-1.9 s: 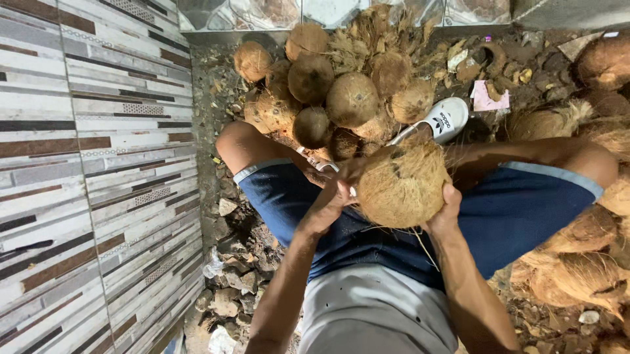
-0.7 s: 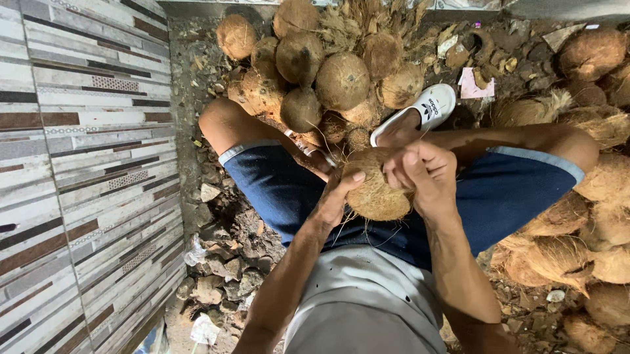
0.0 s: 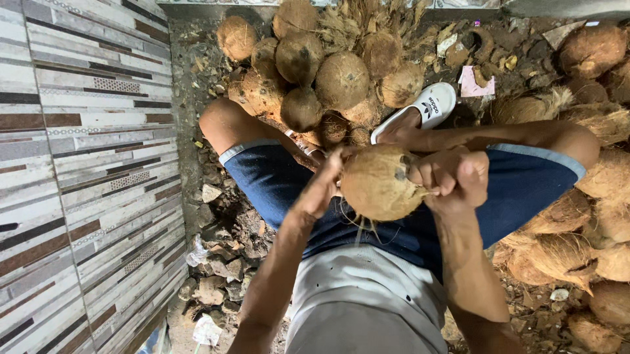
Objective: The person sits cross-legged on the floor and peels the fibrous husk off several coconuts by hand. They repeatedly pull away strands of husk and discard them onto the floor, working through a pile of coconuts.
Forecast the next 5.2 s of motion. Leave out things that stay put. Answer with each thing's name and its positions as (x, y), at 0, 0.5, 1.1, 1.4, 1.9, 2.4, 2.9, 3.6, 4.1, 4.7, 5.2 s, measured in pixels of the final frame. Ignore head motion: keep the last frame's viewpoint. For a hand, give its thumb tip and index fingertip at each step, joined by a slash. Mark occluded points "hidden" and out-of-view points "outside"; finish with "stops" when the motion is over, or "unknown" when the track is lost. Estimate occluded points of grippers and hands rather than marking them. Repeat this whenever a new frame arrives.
light brown coconut: (381, 182) (373, 179) (369, 163) (362, 171) (363, 173) (361, 175) (357, 174) (343, 160) (320, 122) (308, 92) (308, 83)
tuft of husk fibers: (420, 179) (425, 159) (421, 156) (399, 177) (430, 160) (419, 155) (439, 144) (421, 139) (410, 88) (360, 5) hidden
left hand: (350, 150)/(355, 151) (352, 172)/(359, 151) (338, 176)/(342, 134) (338, 148)/(348, 138) (348, 164)/(342, 139) (345, 168)/(339, 140) (335, 161)/(336, 136) (329, 157)/(329, 127) (302, 110)/(308, 91) (285, 81)/(309, 81) (286, 72)/(304, 76)
right hand: (465, 163)/(446, 196) (444, 176)/(418, 137) (445, 146)/(423, 146) (404, 171)/(386, 184) (440, 148)/(421, 154) (435, 147)/(424, 143) (422, 133)/(425, 141) (406, 131)/(408, 144) (399, 85)/(401, 95) (348, 9)/(351, 10) (313, 12)/(323, 18)

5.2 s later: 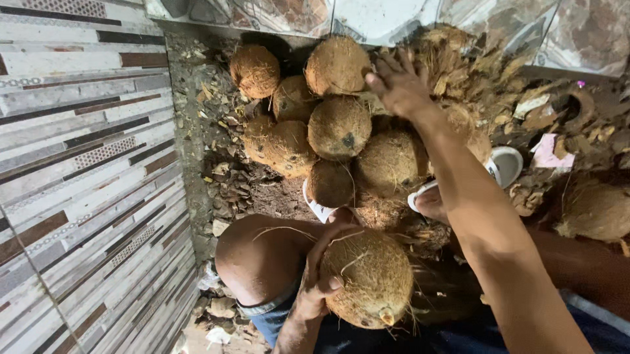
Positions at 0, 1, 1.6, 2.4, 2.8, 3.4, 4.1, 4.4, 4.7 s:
light brown coconut: (366, 278) (400, 285) (406, 249) (279, 74) (280, 66) (280, 64) (276, 68) (284, 72) (284, 72)
left hand: (339, 283)/(354, 229) (421, 310)/(401, 266) (430, 308)/(385, 235) (282, 87)/(255, 50) (283, 68)/(261, 41) (284, 57)/(260, 29) (275, 106)/(252, 86) (236, 264)/(203, 239) outside/(366, 352)
right hand: (367, 77)/(376, 64) (411, 320)/(419, 262) (396, 296)/(438, 247) (260, 108)/(284, 45) (268, 87)/(275, 41) (266, 84)/(283, 45) (339, 194)/(340, 156) (396, 260)/(398, 224) outside

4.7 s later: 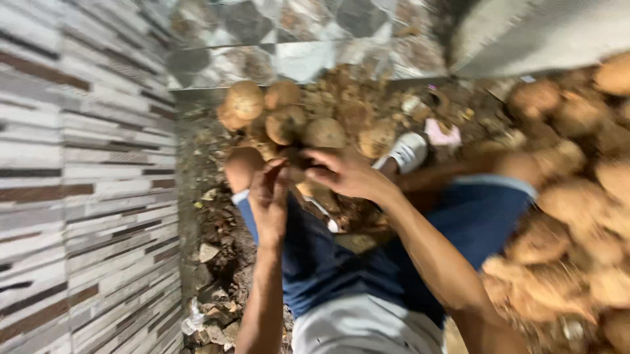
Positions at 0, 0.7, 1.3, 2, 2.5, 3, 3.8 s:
reddish-brown hairy coconut: (534, 99) (534, 99) (534, 99) (516, 98) (526, 123) (506, 119) (498, 108)
left hand: (285, 176)/(284, 167) (325, 178)/(324, 171) (378, 124)/(370, 124) (440, 110)/(436, 112) (452, 106)/(446, 106) (459, 108)/(450, 111) (486, 102)/(469, 100)
right hand: (310, 177)/(303, 153) (436, 113)/(425, 91) (409, 115)/(408, 113) (509, 83)/(515, 80) (527, 124)/(534, 122) (489, 103)/(527, 106) (488, 107)/(513, 95)

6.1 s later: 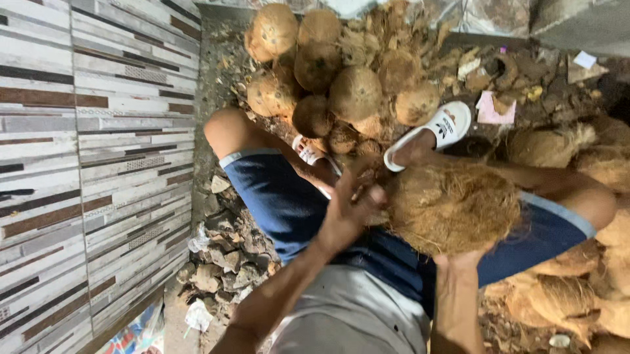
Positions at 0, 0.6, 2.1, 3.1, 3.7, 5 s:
reddish-brown hairy coconut: (454, 208) (411, 205) (380, 198) (372, 192) (374, 186) (380, 188)
left hand: (385, 195)/(373, 155) (355, 162)/(394, 176) (352, 174)/(358, 172) (350, 168)/(360, 163) (351, 171)/(356, 158) (366, 173)/(370, 159)
right hand: outside (426, 219)/(419, 172) (413, 221)/(400, 194) (392, 219)/(382, 196) (432, 177)/(414, 189) (430, 182)/(406, 199)

